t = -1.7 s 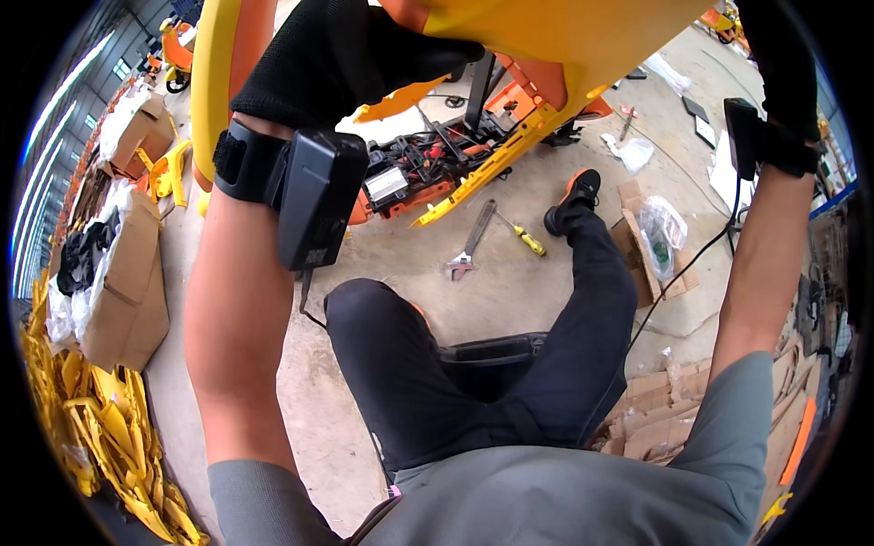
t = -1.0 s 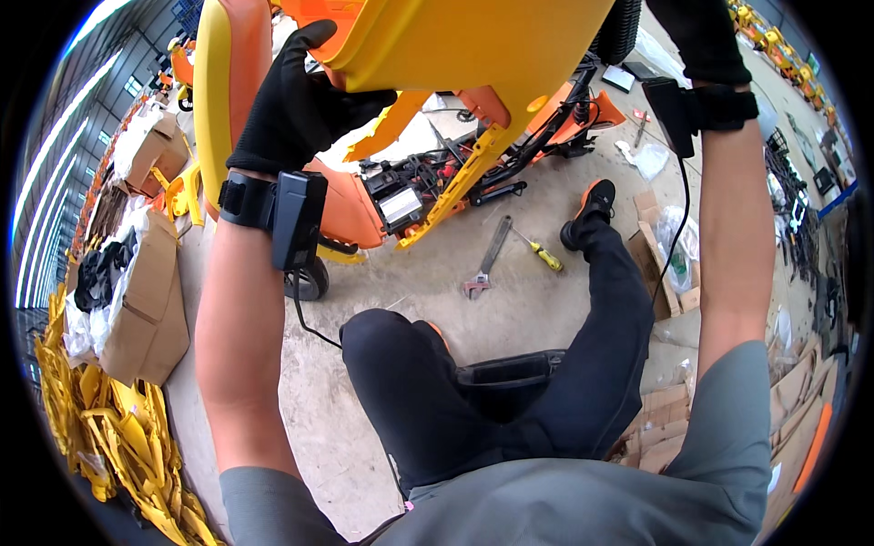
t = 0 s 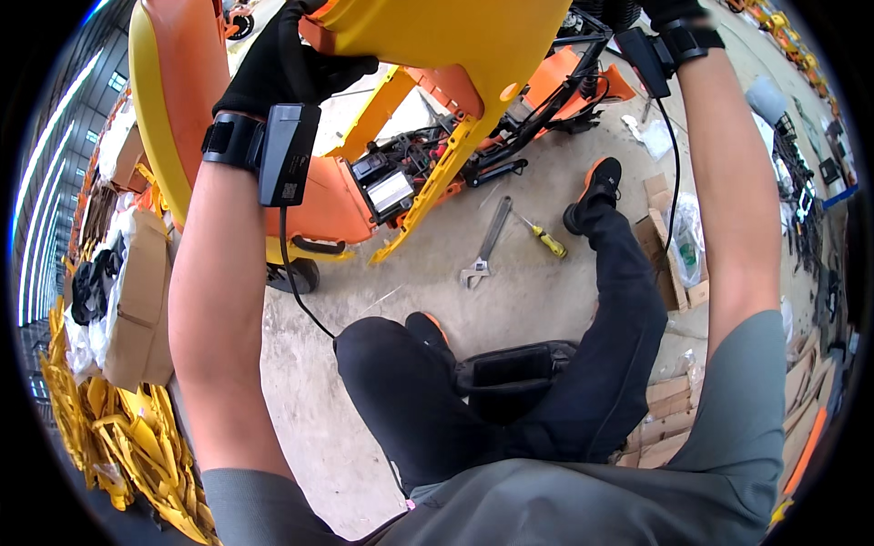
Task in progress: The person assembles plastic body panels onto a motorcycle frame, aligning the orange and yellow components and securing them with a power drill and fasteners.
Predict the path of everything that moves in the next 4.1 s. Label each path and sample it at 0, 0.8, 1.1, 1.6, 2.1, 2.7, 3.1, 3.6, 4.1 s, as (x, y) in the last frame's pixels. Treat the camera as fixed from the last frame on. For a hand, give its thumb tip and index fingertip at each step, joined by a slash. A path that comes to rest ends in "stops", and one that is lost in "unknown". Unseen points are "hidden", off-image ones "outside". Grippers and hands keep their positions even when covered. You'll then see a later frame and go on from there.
yellow and orange plastic body panel assembly: (457, 41) (472, 42) (478, 49) (508, 47) (473, 20) (484, 30) (454, 9) (451, 20) (463, 26)
left hand: (357, 71)/(353, 19) (349, 30)/(360, 11) (337, 1)/(364, 20) outside outside (345, 10)/(389, 35) (418, 189)/(407, 176) (441, 186)/(426, 184) (426, 195)/(409, 201)
right hand: outside (573, 18)/(570, 7) (525, 123)/(532, 125) (597, 43)/(625, 17) outside outside outside outside outside

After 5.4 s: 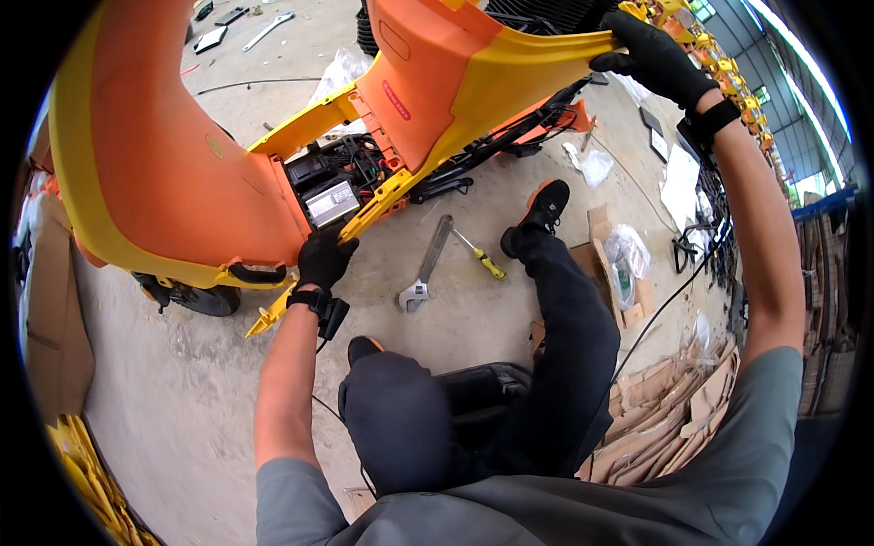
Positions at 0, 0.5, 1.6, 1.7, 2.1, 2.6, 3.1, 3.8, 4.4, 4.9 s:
yellow and orange plastic body panel assembly: (471, 89) (470, 91) (494, 91) (486, 84) (462, 81) (432, 70) (441, 78) (453, 77) (461, 81) (459, 83)
left hand: (357, 238)/(345, 231) (344, 251)/(332, 237) (337, 218)/(314, 205) (320, 213)/(300, 209) (325, 201)/(303, 206) (327, 196)/(317, 181) (350, 200)/(344, 196) (359, 200)/(351, 196) (370, 196)/(356, 186) (365, 195)/(354, 193)
right hand: (601, 58)/(605, 32) (591, 63)/(599, 10) (640, 229)/(645, 225) (608, 224)/(613, 218) (545, 224)/(555, 219) (521, 224)/(529, 210) (480, 282)/(481, 262) (484, 291)/(485, 274) (496, 266)/(498, 246) (510, 258)/(512, 239)

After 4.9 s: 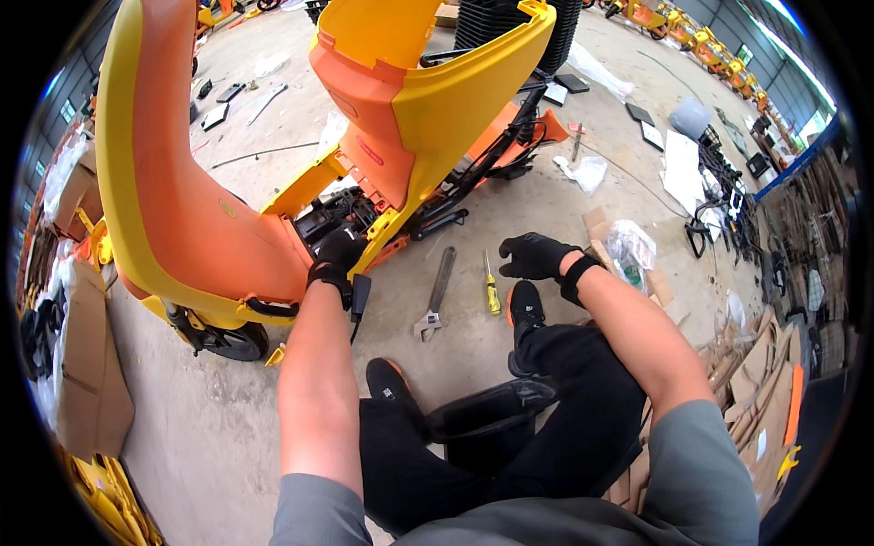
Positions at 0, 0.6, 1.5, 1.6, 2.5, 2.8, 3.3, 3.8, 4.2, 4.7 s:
yellow and orange plastic body panel assembly: (430, 123) (426, 122) (410, 133) (405, 139) (461, 180) (464, 188) (473, 198) (472, 193) (477, 185) (495, 147)
left hand: (366, 238)/(357, 238) (356, 239)/(360, 238) (336, 178)/(357, 191) (335, 179)/(357, 182) (332, 196)/(352, 197) (332, 188)/(351, 190) (337, 179)/(356, 179) (332, 175)/(352, 175) (335, 173)/(356, 171) (332, 158)/(353, 153)
right hand: (503, 272)/(504, 254) (501, 254)/(508, 239) (531, 27)/(532, 6) (534, 27)/(526, 11) (554, 73)/(529, 70) (551, 75)/(529, 71) (536, 71)/(519, 66) (528, 78)/(510, 73) (521, 87)/(503, 82) (534, 100)/(515, 94)

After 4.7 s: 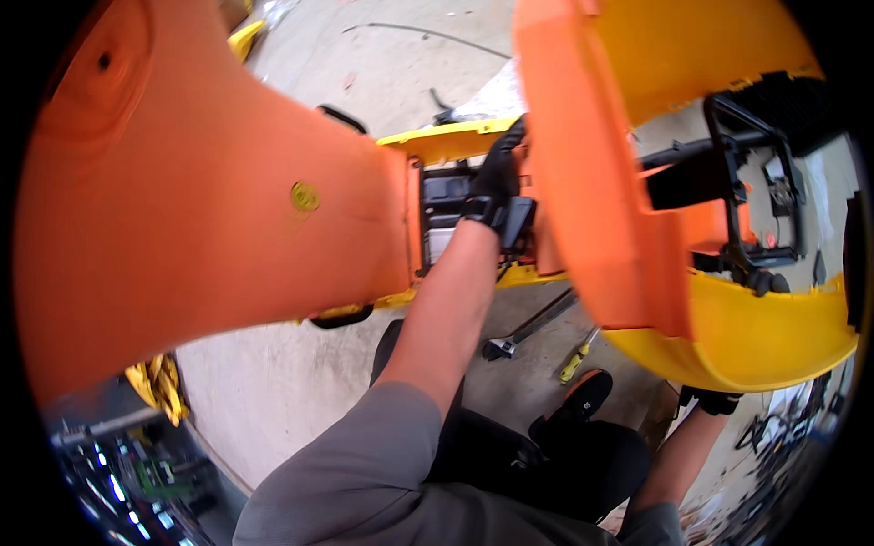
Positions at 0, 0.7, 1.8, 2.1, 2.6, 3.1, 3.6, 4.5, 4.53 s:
yellow and orange plastic body panel assembly: (696, 307) (720, 296) (608, 303) (622, 201) (635, 160) (609, 148) (651, 157) (583, 168) (572, 173)
left hand: (514, 123)/(544, 131) (512, 108)/(527, 109) (445, 143)/(453, 137) (487, 272)/(489, 231) (498, 268)/(479, 263) (505, 249)/(490, 250) (561, 257)/(530, 210) (523, 260)/(520, 232) (517, 255)/(514, 230)
right hand: (773, 300)/(767, 271) (780, 305)/(773, 279) (761, 303)/(756, 282) (768, 276)/(764, 249) (781, 290)/(782, 246) (757, 303)/(759, 292) (646, 279)/(655, 251) (597, 261)/(600, 237) (594, 258)/(598, 230)

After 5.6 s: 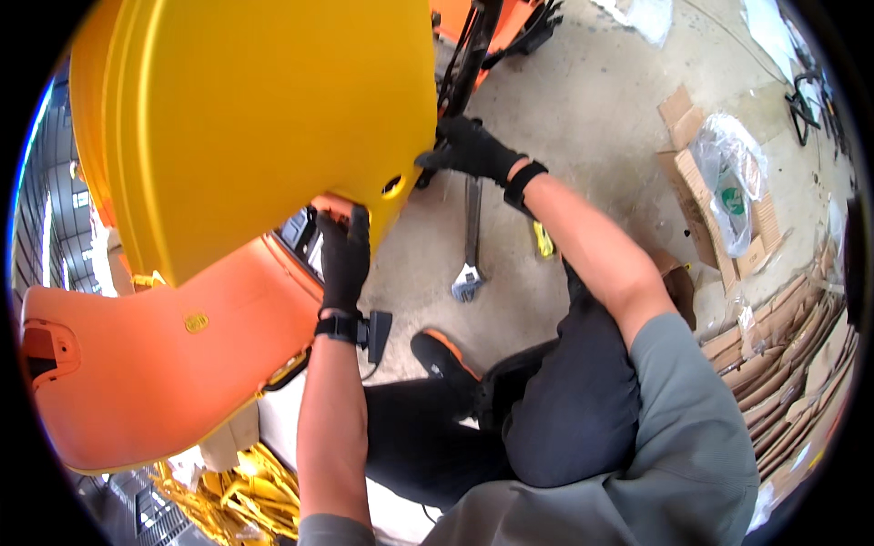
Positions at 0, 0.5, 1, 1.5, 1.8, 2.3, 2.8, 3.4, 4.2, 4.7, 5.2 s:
yellow and orange plastic body panel assembly: (280, 123) (286, 59) (288, 58) (296, 75) (323, 103) (325, 122) (340, 107) (362, 93) (315, 59) (310, 82) (284, 89)
left hand: (357, 213)/(335, 207) (221, 230)/(118, 174) (159, 191)/(145, 157) (110, 255)/(97, 221) (103, 131)/(78, 136) (129, 39)/(105, 45) outside outside outside/(183, 2) (133, 68)/(138, 66) (129, 193)/(125, 161)
right hand: (417, 163)/(416, 138) (418, 162)/(418, 141) (415, 155)/(403, 126) (421, 2)/outside (428, 4)/outside (446, 14)/outside (465, 23)/outside (486, 23)/(480, 4) outside outside outside

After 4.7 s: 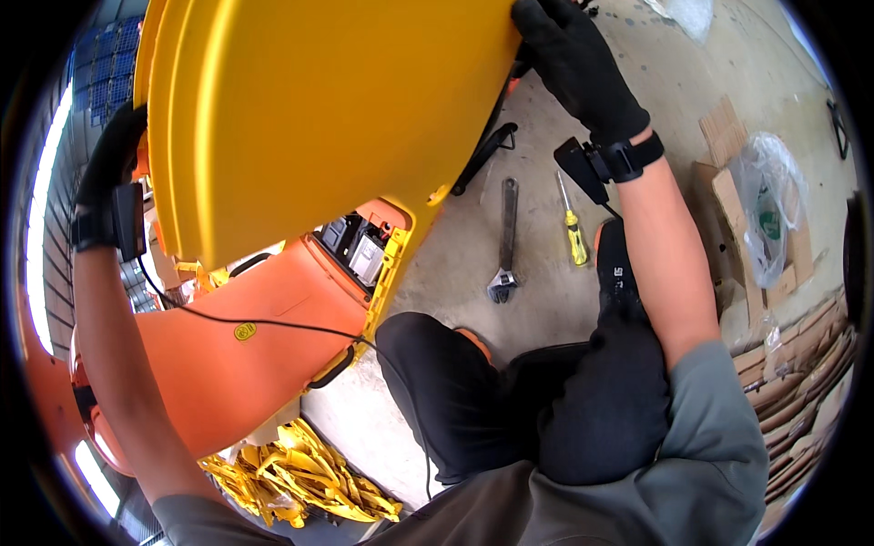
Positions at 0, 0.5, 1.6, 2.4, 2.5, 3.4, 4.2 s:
yellow and orange plastic body panel assembly: (335, 116) (309, 121) (363, 146) (432, 112) (428, 109) (438, 65) (445, 46)
left hand: (148, 109)/(154, 100) (168, 221)/(159, 193) (202, 190)/(201, 154) (409, 302)/(390, 297) (408, 299)/(393, 296) (349, 244)/(338, 245) (328, 180)/(318, 178)
right hand: outside (469, 10)/(435, 8) (477, 124)/(471, 102) (498, 100)/(488, 84) (497, 96)/(486, 82) (503, 77)/(495, 62) (522, 75)/(526, 73)

